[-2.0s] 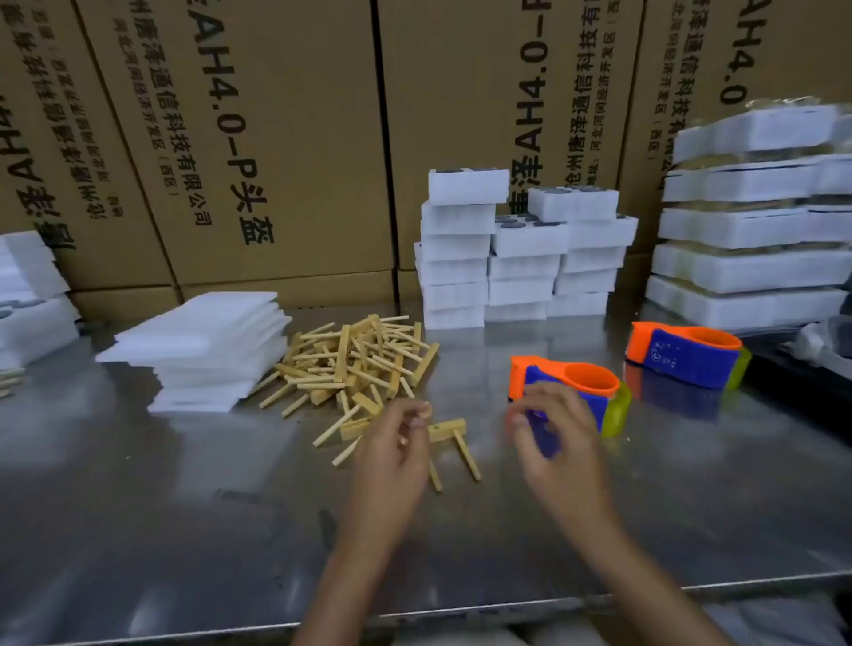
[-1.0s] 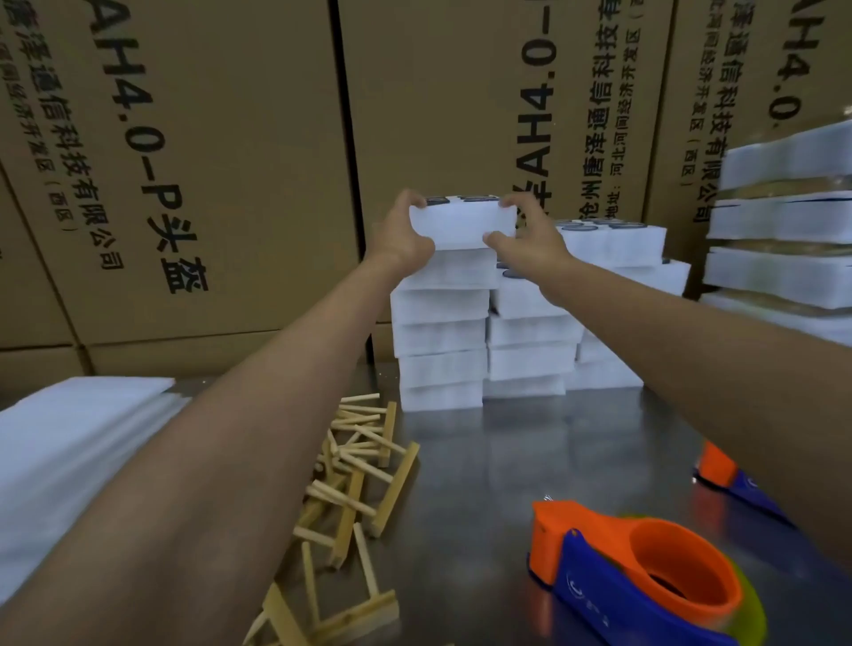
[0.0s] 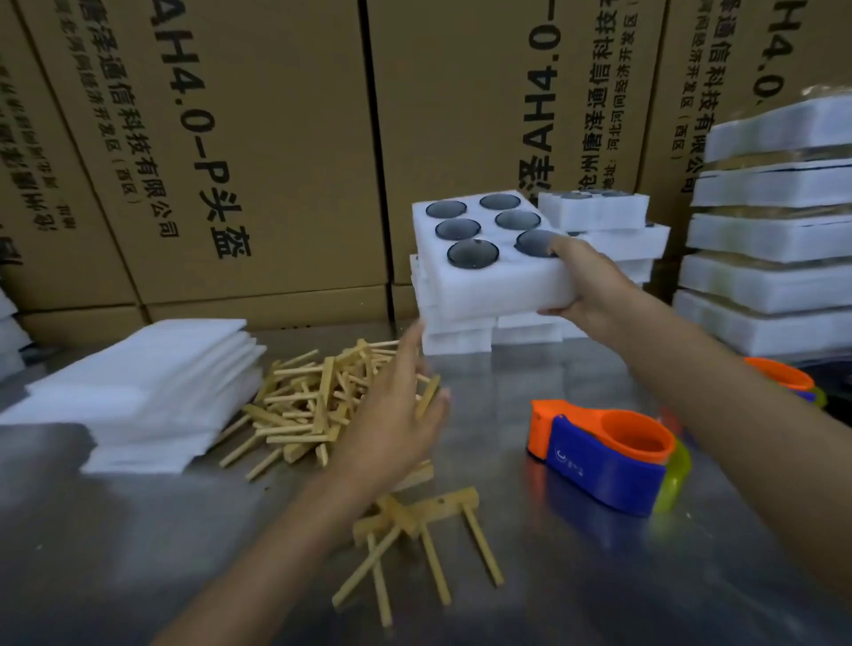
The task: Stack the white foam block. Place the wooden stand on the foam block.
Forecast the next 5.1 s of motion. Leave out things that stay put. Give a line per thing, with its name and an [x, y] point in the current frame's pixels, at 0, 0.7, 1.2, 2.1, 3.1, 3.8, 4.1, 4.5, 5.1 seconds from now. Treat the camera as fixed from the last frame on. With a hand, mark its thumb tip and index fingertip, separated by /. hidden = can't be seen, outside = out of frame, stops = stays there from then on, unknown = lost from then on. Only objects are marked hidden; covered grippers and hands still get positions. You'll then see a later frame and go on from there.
white foam block with six cups: [490, 253] [477, 552] [477, 539] [485, 613] stops
thin white foam sheet: [140, 357] [140, 357] [140, 357] [216, 348] [472, 518] [492, 577] stops
three-peg wooden stand: [383, 526] [246, 470] [276, 480] [276, 480] [240, 468] [320, 377] [429, 370] [507, 395] [438, 474]
three-peg wooden stand: [426, 529] [355, 479] [350, 578] stops
three-peg wooden stand: [410, 476] [358, 448] [356, 472] stops
left hand: [453, 388]/[434, 319] [338, 463]/[340, 459] [248, 391]/[231, 360] [253, 385]/[261, 376] [328, 471]/[312, 440] [294, 405]/[309, 354] [365, 341]/[384, 337] [407, 379]/[426, 377] [423, 437]/[425, 410]
right hand: [524, 245]/[528, 241] [520, 528]/[515, 512] [522, 466]/[518, 459] [511, 463]/[512, 451] [507, 462]/[505, 461] [508, 461]/[507, 449] [486, 417]/[506, 376] [487, 432]/[477, 379] [465, 499]/[453, 458]

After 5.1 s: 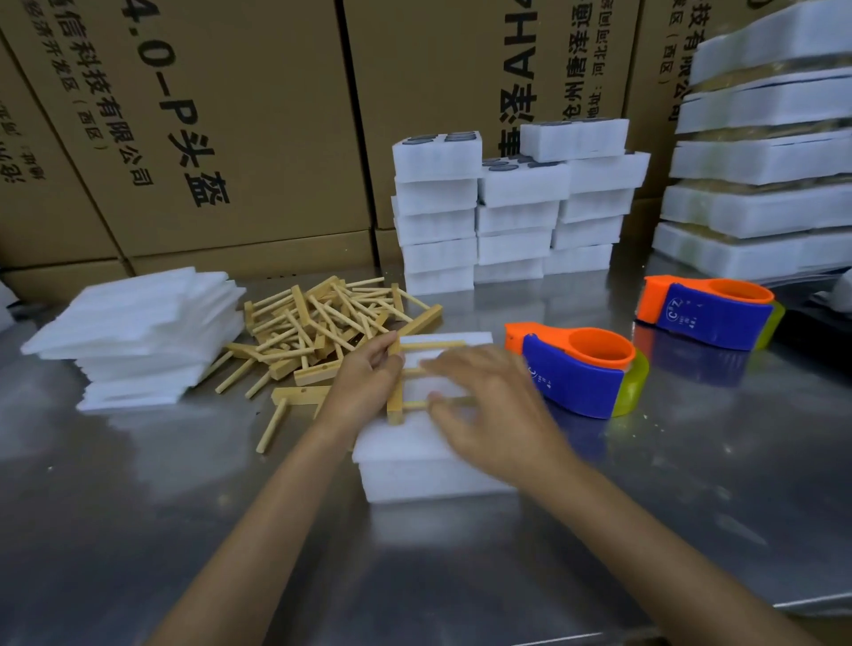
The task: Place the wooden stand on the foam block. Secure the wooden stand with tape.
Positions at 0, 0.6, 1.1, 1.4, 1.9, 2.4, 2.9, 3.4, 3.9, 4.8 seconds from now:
thin white foam sheet: [419, 420] [419, 420] [419, 420] [419, 420] [442, 404] [441, 394] stops
orange and blue tape dispenser: [576, 366] [582, 317] [592, 278] [576, 290] [539, 306] [535, 306] [550, 302] [574, 297] [637, 341] [604, 367]
strip of clear tape: hidden hidden hidden hidden hidden hidden hidden hidden [438, 300] [431, 325]
left hand: [399, 352]/[401, 330] [392, 317]/[416, 271] [502, 279]/[510, 279] [425, 328]/[412, 283] [419, 384]/[409, 364] [435, 295]/[440, 240] [460, 251]/[466, 268] [473, 231]/[474, 257] [329, 266]/[333, 274] [325, 282]/[329, 290]
right hand: [433, 393]/[423, 362] [572, 366]/[590, 335] [587, 341]/[610, 295] [569, 332]/[594, 302] [535, 339]/[554, 311] [546, 345]/[556, 308] [546, 322]/[554, 308] [552, 234]/[576, 289] [603, 289]/[620, 322] [562, 288]/[585, 309]

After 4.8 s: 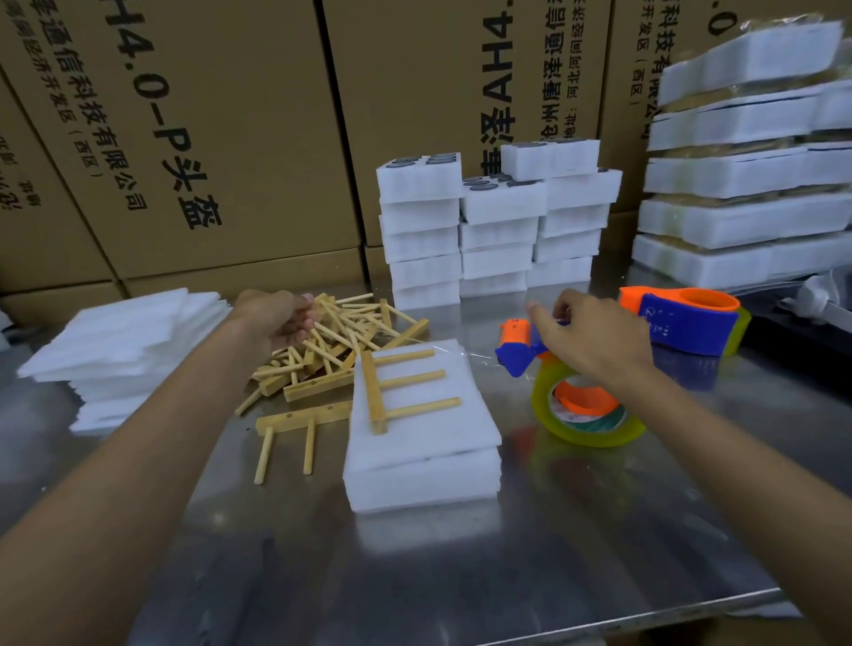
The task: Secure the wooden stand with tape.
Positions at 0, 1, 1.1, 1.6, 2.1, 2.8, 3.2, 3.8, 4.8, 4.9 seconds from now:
orange and blue tape dispenser: [575, 376] [588, 365] [583, 369] [561, 344] [555, 371] [557, 371] [556, 372] [556, 373] [609, 373] [606, 372]
strip of clear tape: [413, 340] [420, 337] [417, 341] [388, 365] [406, 385] [404, 385] [408, 383] [420, 384] [492, 385] [498, 382]
left hand: [311, 301]/[315, 308] [311, 306]/[317, 311] [311, 310]/[315, 317] [292, 355]/[288, 372] [342, 404]/[323, 415] [331, 387]/[317, 391] [350, 403]/[343, 412] [344, 403]/[309, 385] [475, 352]/[477, 368] [483, 351]/[481, 375]
right hand: [535, 302]/[558, 321] [556, 383]/[540, 316] [553, 388]/[532, 323] [541, 368]/[512, 300] [535, 395]/[507, 328] [535, 398]/[511, 327] [534, 401]/[511, 326] [534, 399]/[512, 327] [625, 374]/[570, 322] [617, 374]/[566, 324]

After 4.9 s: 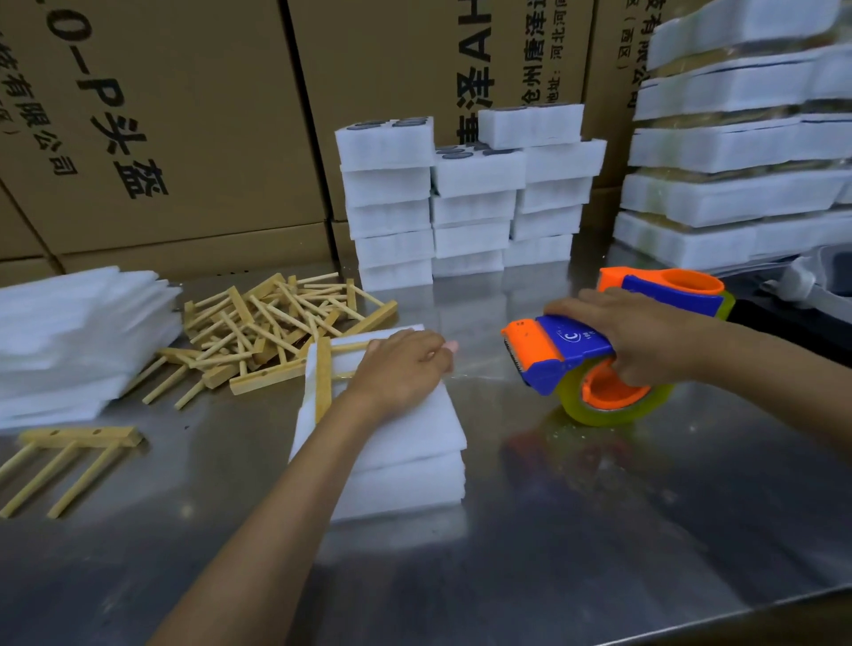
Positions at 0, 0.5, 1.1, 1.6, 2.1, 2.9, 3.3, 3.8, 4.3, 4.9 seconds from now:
orange and blue tape dispenser: [583, 362] [573, 369] [583, 366] [559, 377] [555, 375] [550, 374] [574, 367] [542, 381] [586, 382] [622, 394]
strip of clear tape: [466, 373] [476, 366] [476, 374] [464, 376] [472, 371] [477, 383] [482, 375] [464, 340] [454, 355] [467, 363]
left hand: [449, 339]/[447, 365] [472, 354]/[467, 372] [479, 359]/[480, 377] [466, 359]/[466, 373] [468, 358]/[466, 371] [461, 352]/[462, 367] [465, 350]/[465, 364] [463, 333]/[465, 341] [459, 335]/[486, 335] [460, 356]/[496, 322]
right hand: [596, 364]/[541, 309] [577, 362]/[521, 310] [592, 366]/[534, 309] [560, 364]/[504, 320] [564, 374]/[510, 325] [564, 370]/[513, 324] [589, 380]/[536, 314] [540, 366]/[499, 328] [588, 426]/[598, 351] [489, 353]/[506, 377]

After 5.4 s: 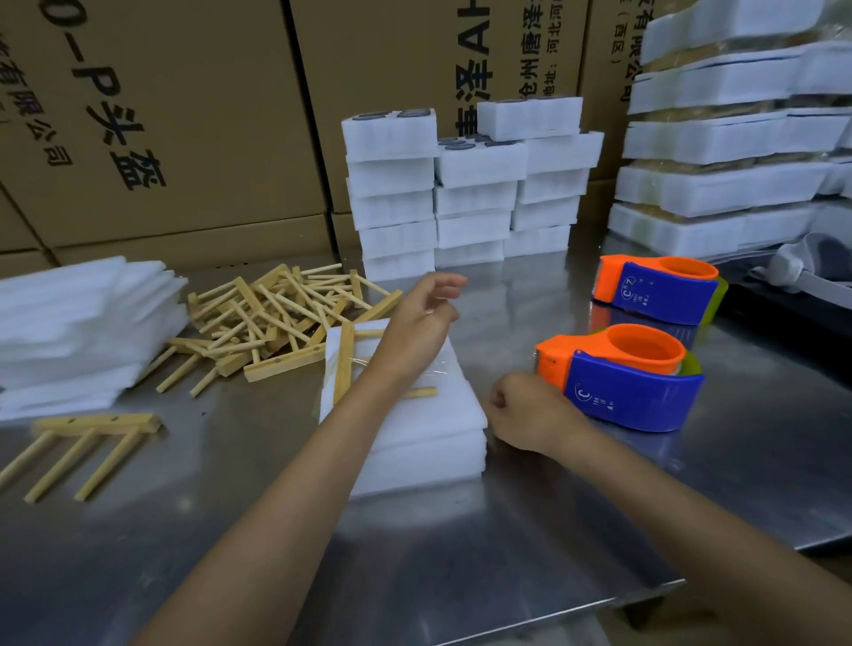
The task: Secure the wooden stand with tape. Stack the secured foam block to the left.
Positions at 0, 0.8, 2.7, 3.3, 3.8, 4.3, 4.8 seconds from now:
white foam block with six cups: [417, 457] [397, 455] outside stops
thin white foam sheet: [419, 400] [397, 375] outside stops
three-peg wooden stand: [354, 364] [374, 358] outside stops
three-peg wooden stand: [83, 441] [83, 441] [90, 417] [165, 392] [206, 398] stops
strip of clear tape: [437, 373] [371, 386] outside stops
left hand: [444, 309]/[465, 283] [365, 361]/[357, 336] [172, 413]/[178, 416] [255, 377]/[263, 350] [120, 421]/[126, 401] [341, 230]/[315, 182] [371, 114]/[353, 127]
right hand: [477, 402]/[496, 423] [442, 382]/[428, 373] [113, 492]/[119, 506] [226, 451]/[210, 472] [228, 449]/[207, 463] [402, 224]/[412, 220] [427, 106]/[422, 125]

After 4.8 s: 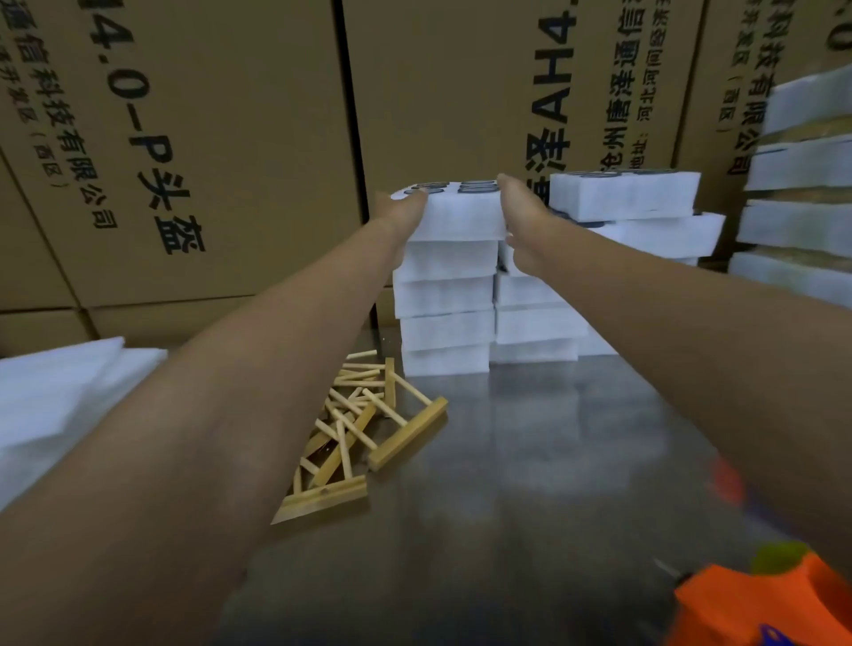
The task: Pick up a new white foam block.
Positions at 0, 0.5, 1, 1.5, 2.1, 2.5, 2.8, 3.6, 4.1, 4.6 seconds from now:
three-peg wooden stand: [127, 612] [127, 612] [127, 612] [127, 612] [127, 612] [127, 612] [127, 612] [127, 612] [127, 612] [142, 571]
white foam block with six cups: [453, 210] [442, 171] [387, 638] outside outside outside outside hidden hidden hidden
thin white foam sheet: [47, 386] [47, 386] [47, 386] [47, 386] [32, 390] [98, 338] [270, 349] [440, 595] [437, 548] [428, 533]
left hand: [426, 189]/[405, 201] [395, 159]/[372, 133] [353, 584]/[321, 533] outside [45, 450]/[9, 422] [15, 435]/[46, 380] [175, 483]/[206, 402] outside outside [195, 599]/[145, 571]
right hand: [498, 182]/[488, 203] [442, 219]/[444, 218] [436, 558]/[447, 552] outside [417, 575]/[501, 521] [500, 572]/[509, 538] [530, 585]/[529, 632] [513, 617]/[516, 552] [500, 586]/[484, 513] [480, 553]/[466, 507]

